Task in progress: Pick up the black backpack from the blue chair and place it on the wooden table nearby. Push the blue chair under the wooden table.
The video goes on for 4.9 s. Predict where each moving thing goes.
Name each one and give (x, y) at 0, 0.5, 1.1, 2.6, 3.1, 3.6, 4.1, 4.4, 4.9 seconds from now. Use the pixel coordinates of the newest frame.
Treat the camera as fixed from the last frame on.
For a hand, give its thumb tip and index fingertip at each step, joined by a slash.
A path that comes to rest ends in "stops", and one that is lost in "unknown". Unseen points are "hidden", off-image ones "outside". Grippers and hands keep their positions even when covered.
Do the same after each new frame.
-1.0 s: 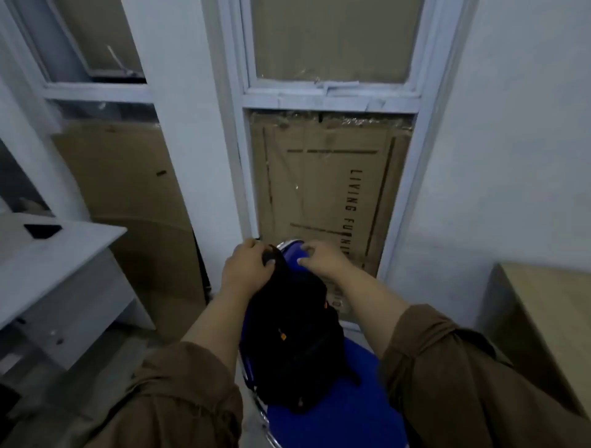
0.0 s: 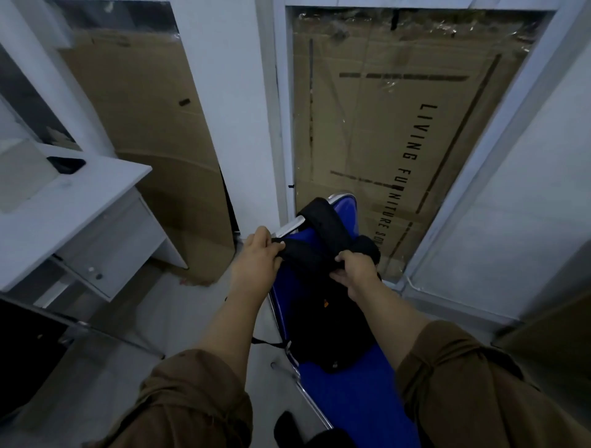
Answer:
black backpack: (326, 309) (357, 336) (355, 316) outside hidden hidden hidden hidden hidden
left hand: (279, 257)/(279, 248) (364, 318)/(348, 294) (345, 288)/(341, 290) outside unknown
right hand: (336, 259)/(335, 257) (358, 268)/(356, 265) (351, 218)/(341, 218) outside unknown

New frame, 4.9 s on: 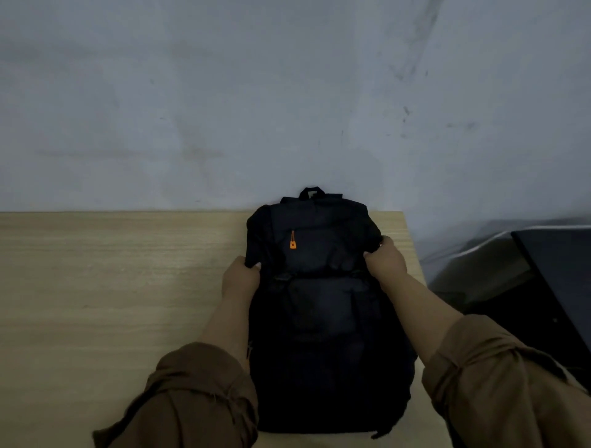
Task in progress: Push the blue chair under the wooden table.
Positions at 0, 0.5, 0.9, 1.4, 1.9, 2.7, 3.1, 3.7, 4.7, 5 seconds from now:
black backpack: (325, 312) outside stops
left hand: (258, 265)/(252, 268) (251, 311)/(262, 305) outside unknown
right hand: (367, 254)/(376, 245) (332, 285)/(319, 279) outside unknown

